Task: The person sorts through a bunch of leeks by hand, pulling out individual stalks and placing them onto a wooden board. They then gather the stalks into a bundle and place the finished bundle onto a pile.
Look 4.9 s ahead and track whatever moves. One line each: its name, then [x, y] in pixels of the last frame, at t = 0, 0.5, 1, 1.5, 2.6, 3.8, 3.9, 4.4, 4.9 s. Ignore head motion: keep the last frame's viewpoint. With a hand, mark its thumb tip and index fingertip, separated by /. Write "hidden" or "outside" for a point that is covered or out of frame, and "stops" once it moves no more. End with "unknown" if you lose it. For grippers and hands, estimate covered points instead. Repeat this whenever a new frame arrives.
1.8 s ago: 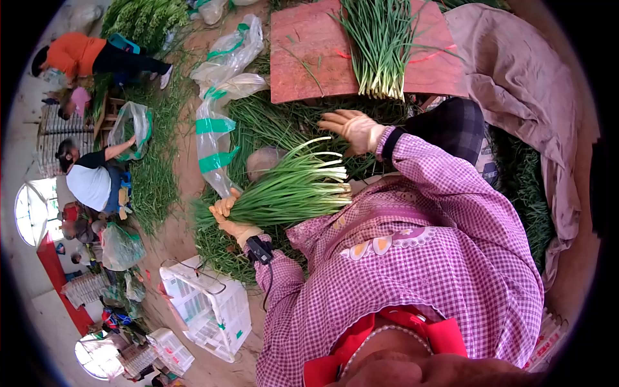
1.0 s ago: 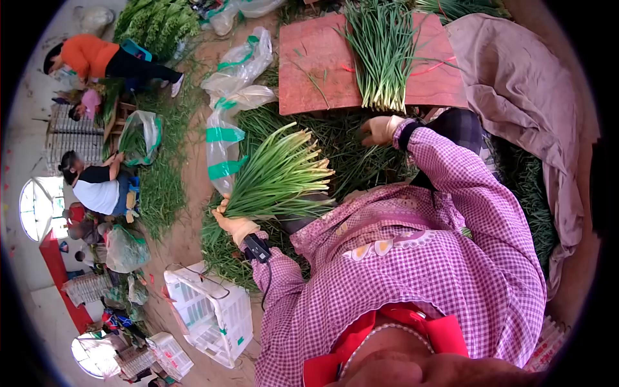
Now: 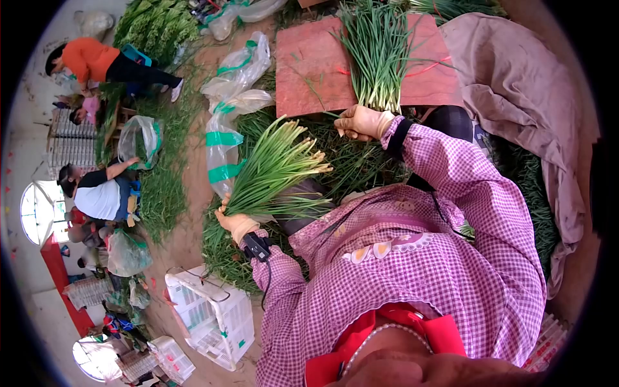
bunch of green leeks: [271, 174] [276, 162] [282, 162] stops
left hand: [215, 207]/[222, 207] [217, 200]/[227, 199] [217, 189]/[226, 191] [223, 188]/[232, 189] stops
right hand: [335, 123]/[341, 134] [337, 154]/[349, 160] [360, 162]/[351, 156] [359, 144]/[354, 136] [360, 140]/[360, 137] stops

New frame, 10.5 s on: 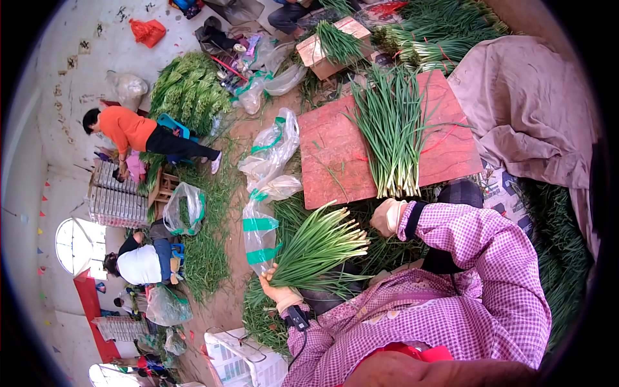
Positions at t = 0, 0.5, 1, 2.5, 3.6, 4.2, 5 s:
bunch of green leeks: [313, 252] [312, 251] [314, 251] [314, 251] [313, 251] [316, 250] [312, 283]
left hand: [259, 272]/[266, 276] [259, 272]/[266, 274] [259, 272]/[265, 274] [260, 272]/[266, 274] [260, 271]/[266, 275] [261, 273]/[268, 276] [245, 292]/[251, 299]
right hand: [385, 229]/[384, 223] [384, 227]/[386, 223] [386, 228]/[386, 225] [389, 228]/[389, 224] [390, 226]/[390, 222] [380, 222]/[367, 206] [363, 270]/[363, 268]

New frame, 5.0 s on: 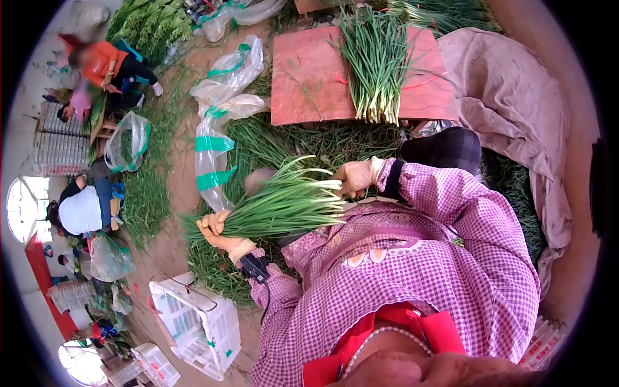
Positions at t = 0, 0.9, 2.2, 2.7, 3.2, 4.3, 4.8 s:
bunch of green leeks: [279, 206] [277, 216] [266, 189] [269, 188] [269, 185] [268, 179] [273, 177]
left hand: [199, 218]/[207, 226] [197, 225]/[206, 230] [200, 215]/[206, 215] [205, 213]/[214, 217] [210, 209]/[217, 217] [210, 208]/[217, 215] [213, 207]/[221, 213]
right hand: [340, 191]/[338, 191] [303, 166]/[304, 173] [307, 179]/[310, 170] [324, 152]/[328, 159] [309, 167]/[311, 166] [304, 171]/[298, 172] [322, 184]/[325, 169]

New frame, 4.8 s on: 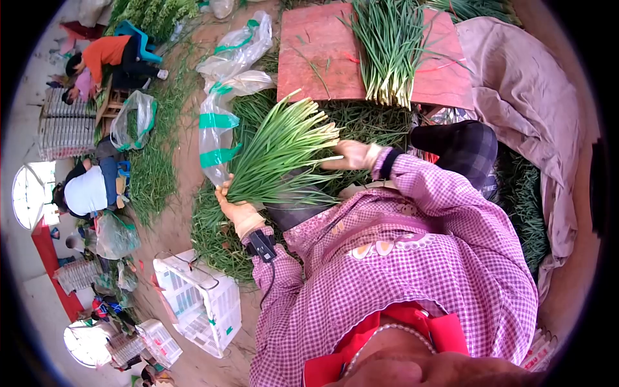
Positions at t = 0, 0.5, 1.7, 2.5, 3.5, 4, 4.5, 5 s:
right hand: [328, 166]/[332, 150] [342, 153]/[346, 158] [325, 113]/[328, 110] [325, 130]/[326, 142] [325, 157]/[326, 160] [337, 120]/[346, 129] [321, 131]/[327, 138] [342, 160]/[337, 153]

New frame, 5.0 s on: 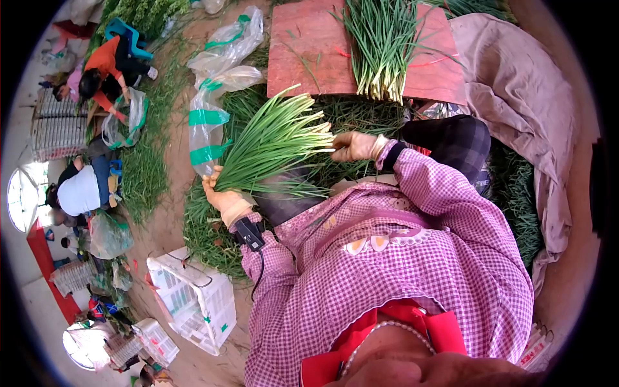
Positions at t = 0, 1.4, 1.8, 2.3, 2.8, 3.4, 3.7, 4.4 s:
bunch of green leeks: [268, 148] [283, 154] [305, 176] [311, 174] [317, 158] [325, 158] [330, 148] [311, 44]
left hand: [204, 174]/[209, 180] [218, 195]/[227, 192] [273, 230]/[275, 220] [231, 245]/[226, 240] [314, 122]/[297, 91] [316, 127]/[321, 119] [318, 130]/[333, 126] [246, 158]/[229, 138]
right hand: [333, 155]/[328, 148] [360, 102]/[319, 104] [342, 114]/[323, 119] [333, 111]/[320, 116] [327, 103]/[310, 96] [311, 98]/[322, 61] [306, 80]/[300, 71] outside

